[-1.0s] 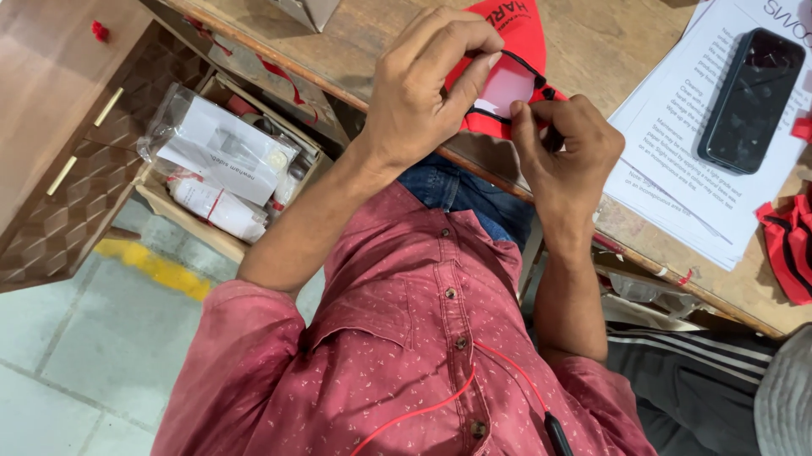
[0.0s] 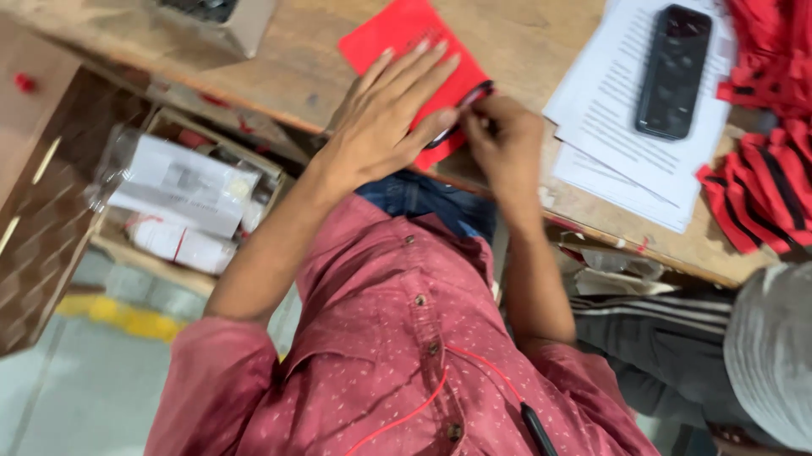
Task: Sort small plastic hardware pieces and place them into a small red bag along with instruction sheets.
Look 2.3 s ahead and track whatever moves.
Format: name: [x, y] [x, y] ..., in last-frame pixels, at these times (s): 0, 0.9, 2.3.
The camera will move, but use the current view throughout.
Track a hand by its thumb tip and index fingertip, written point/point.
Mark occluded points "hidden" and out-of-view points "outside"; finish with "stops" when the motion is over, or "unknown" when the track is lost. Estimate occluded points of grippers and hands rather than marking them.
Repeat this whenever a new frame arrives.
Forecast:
small red hardware bag: [416, 73] [444, 76] [392, 104]
left hand: [455, 111]/[456, 52] [481, 118]/[465, 41] [431, 142]/[401, 73]
right hand: [469, 107]/[474, 111] [495, 113]/[505, 105] [256, 43]/outside

